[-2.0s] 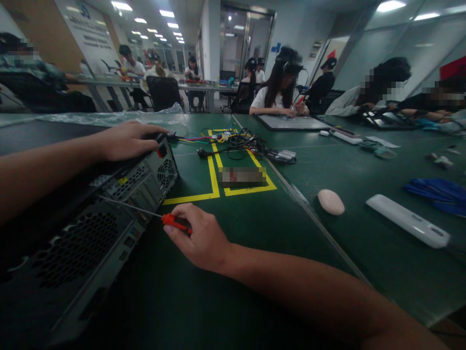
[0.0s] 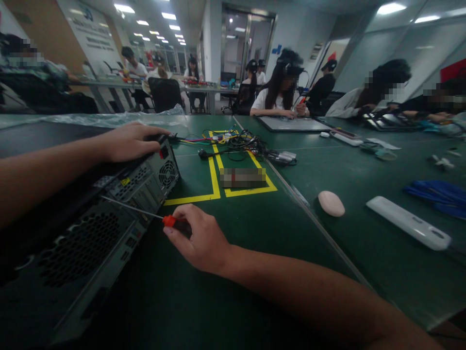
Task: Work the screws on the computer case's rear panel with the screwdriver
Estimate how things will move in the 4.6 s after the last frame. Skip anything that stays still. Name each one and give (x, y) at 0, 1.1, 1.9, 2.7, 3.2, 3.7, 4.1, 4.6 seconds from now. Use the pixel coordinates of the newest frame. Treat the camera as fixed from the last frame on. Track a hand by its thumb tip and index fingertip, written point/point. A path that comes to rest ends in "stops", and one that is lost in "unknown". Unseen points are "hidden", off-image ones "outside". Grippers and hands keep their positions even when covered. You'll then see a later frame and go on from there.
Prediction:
orange-handled screwdriver: (165, 220) (166, 216) (166, 216) (165, 218) (165, 219) (165, 216) (165, 219) (169, 210)
right hand: (163, 229)/(168, 218) (165, 224)/(169, 217) (166, 226)/(169, 218) (164, 227)/(168, 216) (163, 227)/(168, 217) (164, 222)/(165, 221) (167, 228)/(169, 218) (169, 220)/(172, 212)

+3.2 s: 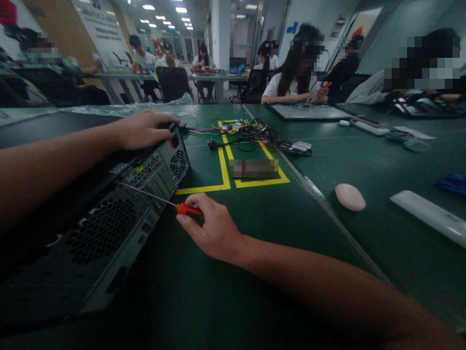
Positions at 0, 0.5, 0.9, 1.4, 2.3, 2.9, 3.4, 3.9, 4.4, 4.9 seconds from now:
right hand: (177, 215)/(181, 206) (178, 210)/(178, 209) (180, 217)/(182, 207) (183, 208)/(185, 200) (186, 206)/(186, 200) (180, 211)/(181, 203) (181, 213)/(183, 205) (180, 211)/(183, 203) stops

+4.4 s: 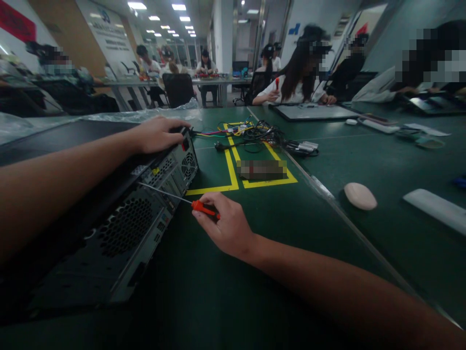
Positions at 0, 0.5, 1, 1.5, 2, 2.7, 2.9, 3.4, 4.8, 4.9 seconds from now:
orange-handled screwdriver: (194, 204) (196, 200) (194, 192) (196, 189) (195, 198) stops
right hand: (194, 210)/(196, 202) (195, 207)/(197, 200) (203, 197)/(201, 190) (200, 194)/(200, 190) (191, 205)/(202, 210) (195, 212)/(199, 204) (195, 206)/(200, 201) (196, 208)/(198, 200) stops

